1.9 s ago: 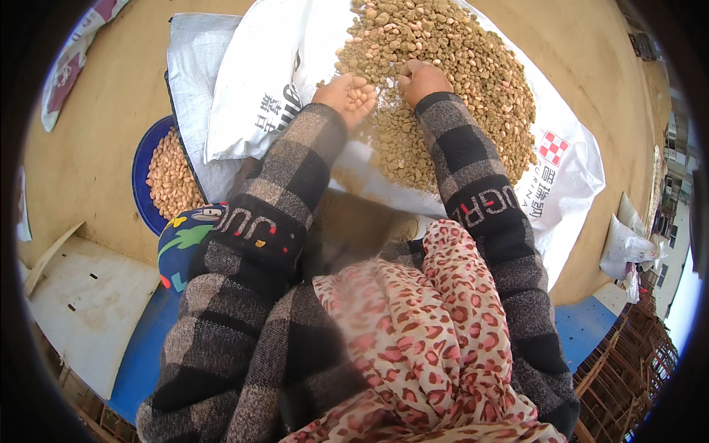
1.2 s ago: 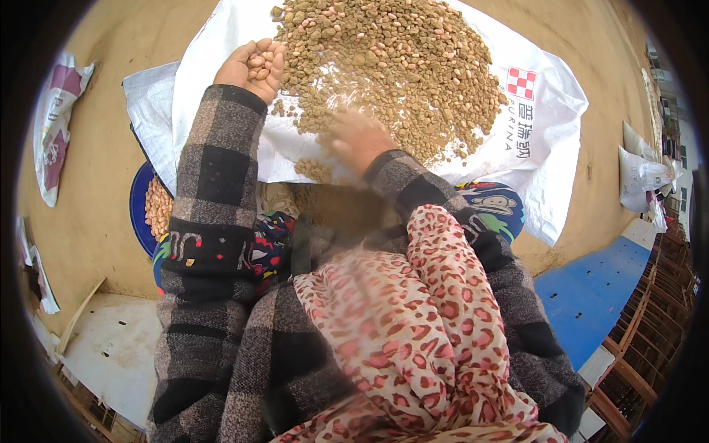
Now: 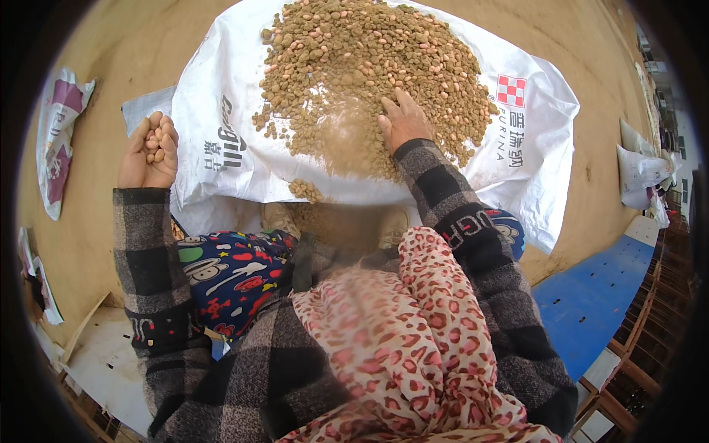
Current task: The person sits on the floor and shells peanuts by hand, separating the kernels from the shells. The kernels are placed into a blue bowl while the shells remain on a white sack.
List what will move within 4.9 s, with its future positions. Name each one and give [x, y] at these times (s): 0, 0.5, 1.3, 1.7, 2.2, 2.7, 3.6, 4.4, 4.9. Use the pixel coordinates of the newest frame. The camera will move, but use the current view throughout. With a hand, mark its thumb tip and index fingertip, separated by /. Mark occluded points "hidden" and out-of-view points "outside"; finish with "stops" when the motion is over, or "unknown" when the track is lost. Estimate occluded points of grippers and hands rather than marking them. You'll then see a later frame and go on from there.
pile of peanuts mixed with brown debris: [371, 78] [370, 74] [367, 85] [372, 84] [375, 92] [375, 100] [387, 51] [347, 87] [340, 114]
handful of peanut kernels: [154, 144] [156, 145] [156, 147] [157, 145] [130, 159] [147, 219] hidden hidden hidden
left hand: [146, 119]/[158, 115] [144, 121]/[158, 116] [145, 121]/[159, 116] [146, 120]/[163, 115] [120, 138]/[132, 133] [133, 213]/[140, 208] [333, 37]/[322, 18] [271, 116]/[284, 90] [333, 169]/[328, 156]
right hand: [380, 119]/[384, 99] [334, 131]/[333, 110] [339, 132]/[343, 111] [308, 152]/[303, 135] [339, 195]/[334, 181] [330, 199]/[323, 185] [433, 74]/[446, 54] [363, 138]/[354, 113] [362, 160]/[363, 151]

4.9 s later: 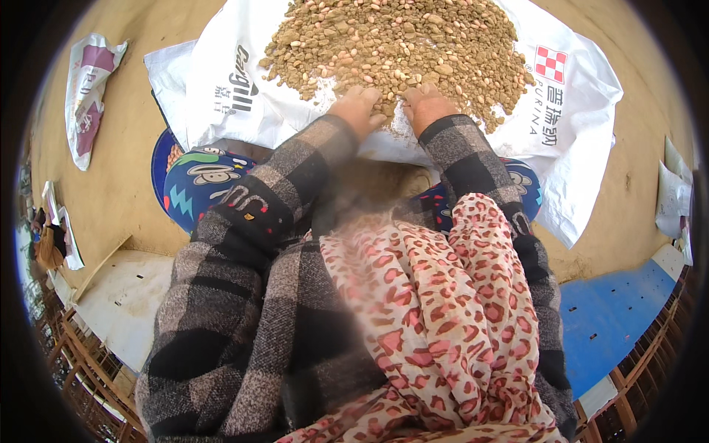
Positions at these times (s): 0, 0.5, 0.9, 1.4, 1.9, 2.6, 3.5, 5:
handful of peanut kernels: hidden hidden hidden [366, 98] hidden hidden hidden [388, 88]
left hand: [378, 113]/[374, 99] [378, 103]/[381, 94] [373, 102]/[377, 95] [374, 75]/[378, 80] [363, 112]/[349, 105] [394, 98]/[399, 110] [423, 75]/[418, 70] [390, 67]/[398, 75]
right hand: [410, 107]/[411, 99] [409, 99]/[408, 94] [415, 102]/[419, 98] [468, 90]/[465, 89] [434, 104]/[437, 98] [430, 97]/[433, 93] [463, 89]/[469, 86] [437, 90]/[427, 80]

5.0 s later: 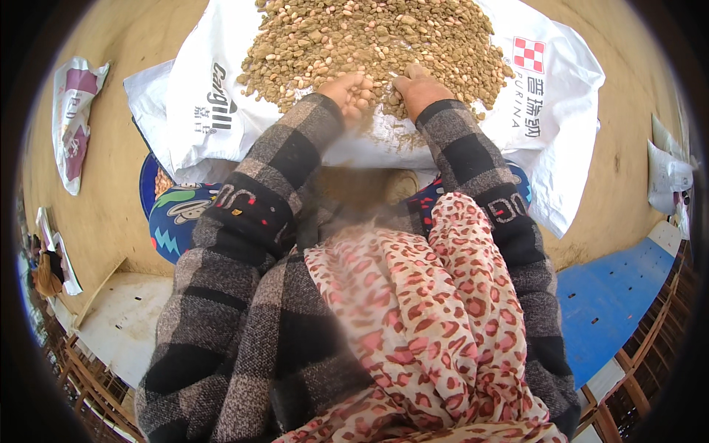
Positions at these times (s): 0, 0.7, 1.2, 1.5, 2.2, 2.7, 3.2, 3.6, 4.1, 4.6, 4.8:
handful of peanut kernels: [359, 97] hidden hidden hidden hidden [333, 121] [324, 110] [324, 113] hidden hidden hidden
left hand: [359, 75]/[367, 83] [368, 115]/[362, 109] [364, 111]/[360, 105] [360, 139]/[357, 133] [329, 112]/[327, 108] [335, 103]/[337, 108] [315, 96]/[328, 98] [311, 96]/[327, 99] [185, 79]/[202, 74] [170, 109]/[171, 105] [319, 89]/[317, 81]
right hand: [410, 94]/[399, 84] [421, 96]/[423, 89] [405, 126]/[411, 119] [413, 117]/[417, 110] [374, 84]/[374, 79] [351, 88]/[353, 81] [342, 82]/[338, 68] [353, 83]/[352, 75] [349, 82]/[345, 76] [413, 43]/[407, 44] [409, 73]/[414, 70]

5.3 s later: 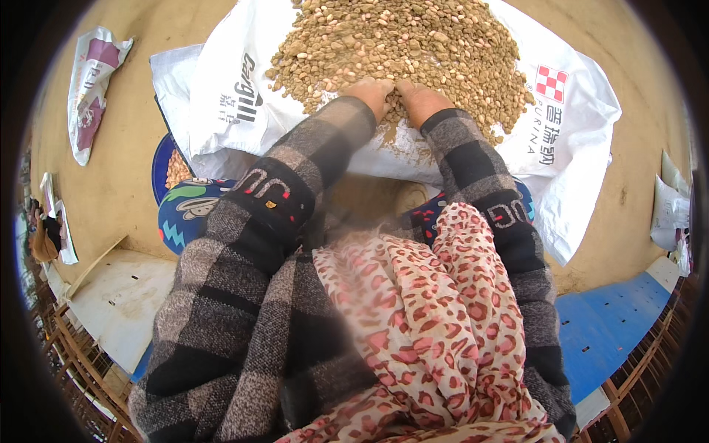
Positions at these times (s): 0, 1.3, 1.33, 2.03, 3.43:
left hand: [387, 103]/[385, 92] [384, 104]/[377, 99] [388, 107]/[379, 99] [305, 80]/[312, 82] [319, 108]/[320, 106]
right hand: [410, 98]/[405, 91] [446, 49]/[434, 65] [447, 50]/[436, 68] [390, 95]/[402, 95] [344, 99]/[349, 93]

